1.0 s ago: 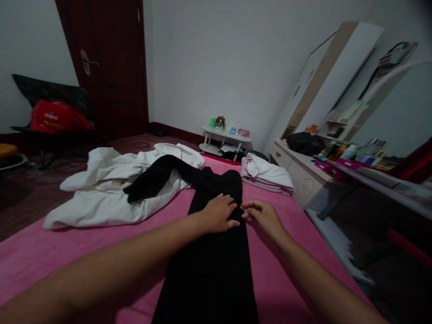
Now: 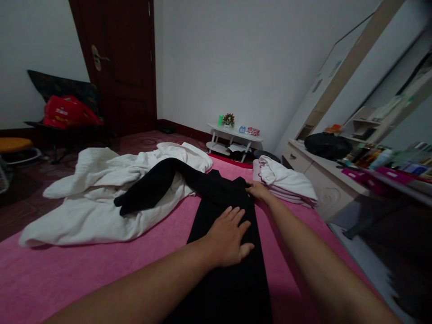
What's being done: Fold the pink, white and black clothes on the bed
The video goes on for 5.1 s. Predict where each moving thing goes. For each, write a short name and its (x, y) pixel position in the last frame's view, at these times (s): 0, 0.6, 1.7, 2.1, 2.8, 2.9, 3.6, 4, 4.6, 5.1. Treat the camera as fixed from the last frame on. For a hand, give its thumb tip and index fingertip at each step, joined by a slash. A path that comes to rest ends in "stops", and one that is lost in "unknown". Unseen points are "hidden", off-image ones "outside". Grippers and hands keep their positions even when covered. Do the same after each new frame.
black top with beige panel: (226, 252) (226, 257) (221, 255) (221, 259) (221, 259) (221, 260) (229, 237) (222, 274) (227, 267) (225, 265)
right hand: (245, 191)/(243, 186) (243, 188)/(246, 179) (229, 197)/(232, 190) (230, 197)/(233, 190) (228, 198)/(236, 185) (229, 197)/(238, 183) (252, 191)/(243, 187) (240, 197)/(241, 189) (241, 200)/(241, 191) (235, 203)/(231, 190)

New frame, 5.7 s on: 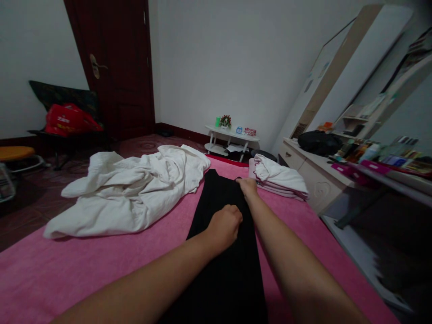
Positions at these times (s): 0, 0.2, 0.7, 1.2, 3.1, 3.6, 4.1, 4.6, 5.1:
black top with beige panel: (228, 252) (228, 252) (222, 262) (215, 291) (243, 249) (228, 214) (229, 222) (227, 217) (228, 212)
left hand: (238, 221)/(242, 219) (237, 218)/(236, 201) (238, 220)/(238, 207) (232, 223)/(238, 211) (211, 253)/(207, 253) (213, 187)/(212, 189) (236, 197)/(240, 189) (221, 186)/(215, 178) (213, 184)/(215, 181)
right hand: (239, 177)/(239, 184) (241, 182)/(239, 183) (237, 193)/(236, 183) (256, 308)/(231, 272) (282, 256)/(271, 238) (247, 196)/(247, 193) (238, 192)/(235, 182) (241, 188)/(241, 182) (245, 188)/(245, 182)

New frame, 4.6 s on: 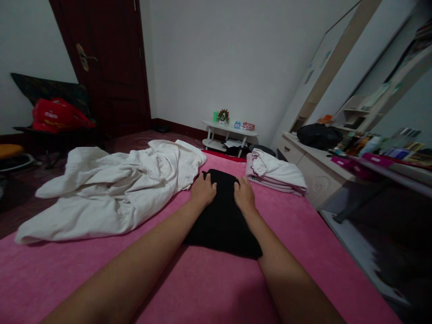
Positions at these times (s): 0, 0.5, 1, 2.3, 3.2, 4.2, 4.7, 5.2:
black top with beige panel: (222, 214) (223, 210) (223, 212) (218, 190) (275, 208) (269, 206) (267, 205) (273, 205)
left hand: (216, 183)/(210, 174) (208, 181)/(209, 177) (216, 172)/(205, 157) (217, 188)/(218, 181) (232, 195)/(239, 191) (221, 197)/(227, 198) stops
right hand: (237, 184)/(237, 178) (242, 184)/(241, 178) (250, 170)/(250, 167) (225, 189)/(240, 180) (275, 173)/(272, 164) (279, 198)/(295, 195) (279, 203)/(290, 203) (285, 199)/(293, 196)

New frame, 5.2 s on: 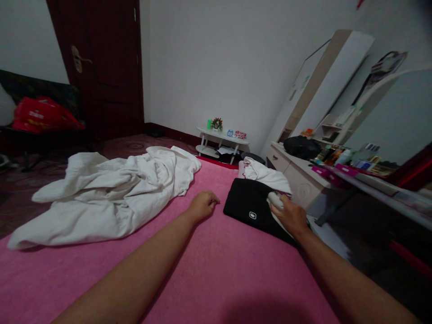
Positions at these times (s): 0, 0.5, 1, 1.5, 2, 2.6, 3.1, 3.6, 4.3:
black top with beige panel: (262, 209) (274, 208) (274, 208) (283, 211) stops
white buttoned shirt: (138, 180) (138, 180) (138, 180) (138, 180) (138, 180) (138, 180) (141, 181) (143, 185) (159, 248)
left hand: (214, 202)/(220, 203) (213, 201)/(219, 202) (213, 202)/(219, 202) (213, 203)/(219, 203) (213, 202)/(218, 201) (216, 230)/(217, 214) (139, 184)/(134, 165) (151, 183)/(147, 180) outside
right hand: (272, 202)/(278, 200) (282, 203)/(290, 203) (269, 192)/(271, 183) (262, 191)/(269, 188) (241, 197)/(247, 188) (235, 214)/(240, 206) stops

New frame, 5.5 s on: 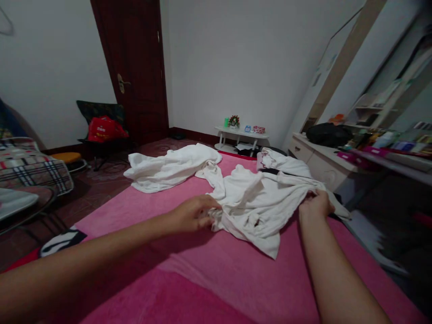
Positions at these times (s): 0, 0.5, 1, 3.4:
left hand: (216, 223)/(224, 212) (219, 218)/(223, 204) (211, 205)/(207, 204) (186, 172)/(190, 173)
right hand: (310, 191)/(318, 192) (282, 178)/(282, 177) (244, 215)/(243, 210) (299, 225)/(292, 217)

